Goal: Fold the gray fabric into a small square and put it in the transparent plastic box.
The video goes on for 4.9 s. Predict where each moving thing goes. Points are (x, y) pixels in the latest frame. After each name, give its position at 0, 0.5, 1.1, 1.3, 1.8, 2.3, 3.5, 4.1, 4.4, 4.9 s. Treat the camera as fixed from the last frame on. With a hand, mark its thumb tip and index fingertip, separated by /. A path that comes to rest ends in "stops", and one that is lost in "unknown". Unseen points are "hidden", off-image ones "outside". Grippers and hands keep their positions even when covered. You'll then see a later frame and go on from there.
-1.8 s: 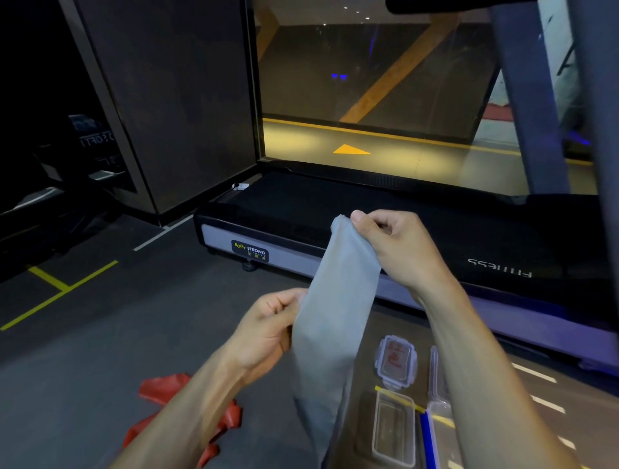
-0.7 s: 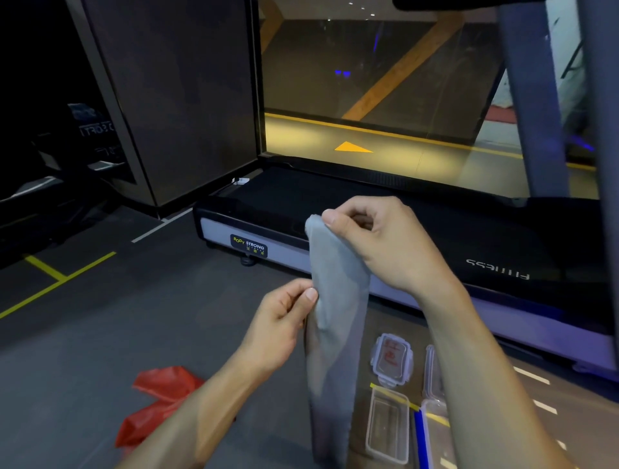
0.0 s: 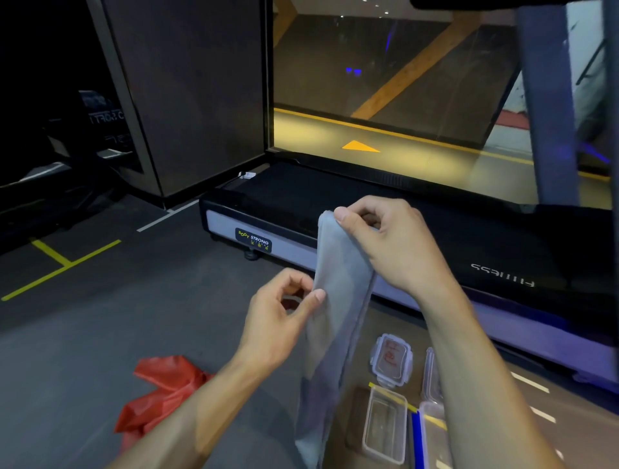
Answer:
long gray fabric band: (334, 319) (331, 317) (325, 326) (321, 332) (319, 335) (320, 339) (319, 342) (319, 340) (318, 343) (328, 324)
left hand: (322, 293)/(314, 295) (322, 295)/(316, 281) (315, 304)/(314, 304) (310, 307)/(311, 308) (312, 310)/(310, 310) (315, 308)/(312, 310) (323, 299)/(318, 296) (322, 282)/(302, 273) (315, 281)/(295, 273) (316, 321)/(308, 297)
right hand: (340, 207)/(340, 224) (357, 206)/(359, 233) (342, 232)/(364, 269) (342, 234)/(344, 266) (332, 260)/(341, 288) (332, 258)/(338, 293) (314, 286)/(328, 282) (326, 261)/(325, 274) (305, 283)/(318, 275) (316, 251)/(321, 261)

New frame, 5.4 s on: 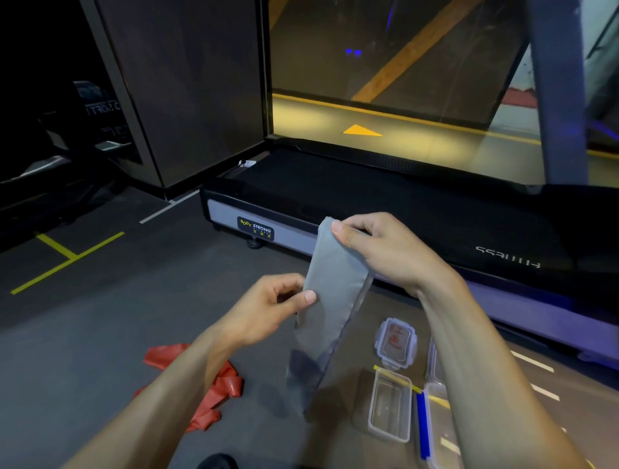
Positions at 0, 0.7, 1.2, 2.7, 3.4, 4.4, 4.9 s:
long gray fabric band: (329, 305) (330, 310) (339, 302) (337, 316) (334, 320) (340, 336) (329, 333)
left hand: (314, 291)/(314, 302) (313, 291)/(316, 279) (311, 294)/(315, 299) (329, 317)/(335, 303) (322, 304)/(342, 302) (327, 304)/(350, 301) (317, 315)/(337, 318)
right hand: (330, 220)/(331, 245) (333, 219)/(333, 241) (334, 216)/(334, 233) (342, 221)/(354, 250) (341, 232)/(350, 259) (346, 246)/(362, 272) (352, 259)/(356, 292)

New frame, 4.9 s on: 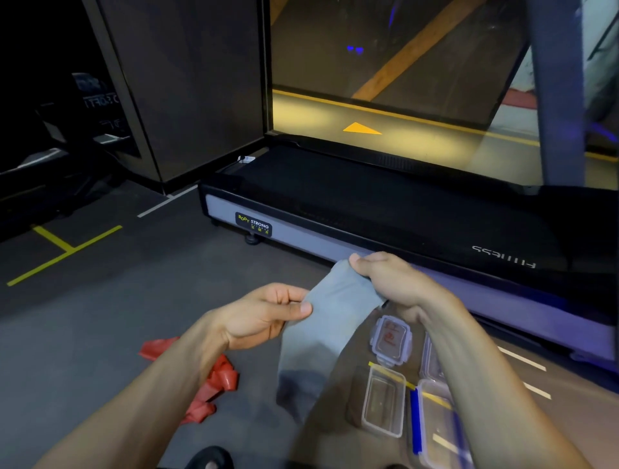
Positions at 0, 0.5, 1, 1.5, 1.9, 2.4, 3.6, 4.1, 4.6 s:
long gray fabric band: (323, 327) (311, 343) (314, 351) (315, 352) (311, 357) (314, 355) (325, 345) (323, 345) (332, 331)
left hand: (311, 309)/(331, 312) (305, 321)/(326, 324) (306, 327)/(325, 331) (308, 327)/(326, 332) (310, 330)/(327, 335) (314, 327)/(327, 330) (327, 298)/(336, 300) (325, 300)/(339, 292) (323, 321)/(327, 318)
right hand: (347, 255)/(351, 287) (347, 272)/(335, 296) (333, 288)/(321, 314) (340, 294)/(327, 309) (322, 295)/(318, 319) (327, 307)/(326, 307) (336, 280)/(333, 293) (327, 277)/(325, 290) (330, 267)/(337, 278)

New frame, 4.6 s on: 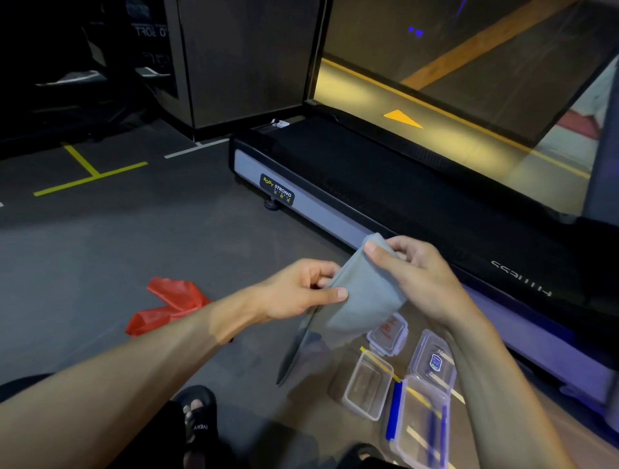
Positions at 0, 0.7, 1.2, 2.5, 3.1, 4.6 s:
long gray fabric band: (350, 305) (359, 301) (340, 313) (335, 320) (336, 318) (344, 309)
left hand: (342, 294)/(346, 292) (342, 284)/(342, 299) (340, 286)/(326, 307) (344, 289)/(332, 308) (345, 280)/(360, 260) (349, 274)/(359, 257)
right hand: (365, 242)/(368, 255) (378, 234)/(377, 248) (385, 244)/(368, 274) (348, 270)/(353, 282) (357, 258)/(347, 288) (357, 261)/(349, 268)

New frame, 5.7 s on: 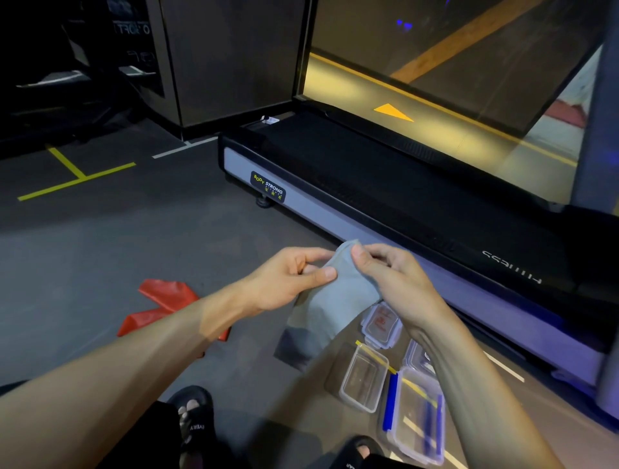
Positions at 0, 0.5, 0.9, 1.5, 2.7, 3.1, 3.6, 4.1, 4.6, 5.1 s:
long gray fabric band: (330, 302) (328, 300) (327, 300) (327, 292) (322, 299) (328, 288) (328, 288) (330, 290) stops
left hand: (333, 270)/(347, 262) (333, 267)/(346, 254) (333, 267)/(344, 264) (328, 261)/(340, 257) (333, 262)/(327, 273) (328, 261)/(327, 274) (330, 257)/(337, 262) (329, 261)/(324, 279) (333, 267)/(333, 268) (332, 267)/(318, 282)
right hand: (351, 246)/(345, 256) (345, 243)/(333, 261) (345, 254)/(347, 256) (350, 245)/(329, 268) (332, 267)/(326, 261) (355, 243)/(345, 260) (358, 243)/(333, 267) (353, 247)/(346, 264) (347, 249)/(327, 267) (349, 254)/(340, 265)

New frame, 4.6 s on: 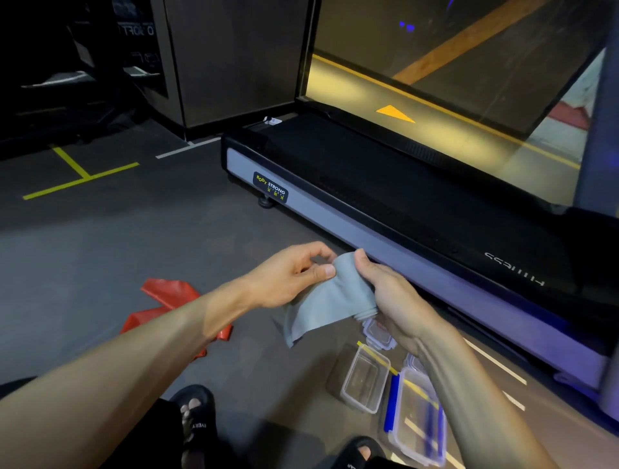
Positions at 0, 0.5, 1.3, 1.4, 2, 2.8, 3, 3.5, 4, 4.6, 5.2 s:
long gray fabric band: (334, 296) (336, 293) (342, 289) (346, 285) (358, 273) (348, 267) (349, 272) (345, 269) (349, 275) (346, 270) (352, 275)
left hand: (336, 267)/(336, 268) (336, 267)/(321, 282) (331, 275)/(316, 289) (320, 276)/(309, 288) (314, 262)/(315, 267) (306, 233)/(314, 248) (310, 229)/(316, 245) (309, 229)/(311, 245) (319, 238)/(320, 256) (321, 236)/(326, 250) (328, 236)/(330, 254)
right hand: (350, 249)/(331, 267) (353, 254)/(343, 265) (358, 252)/(346, 264) (373, 249)/(357, 261) (399, 243)/(380, 256) (385, 240)/(346, 241) (365, 243)/(353, 248) (368, 247)/(351, 244) (355, 246)/(346, 250) (373, 239)/(342, 247) (350, 251)/(345, 252)

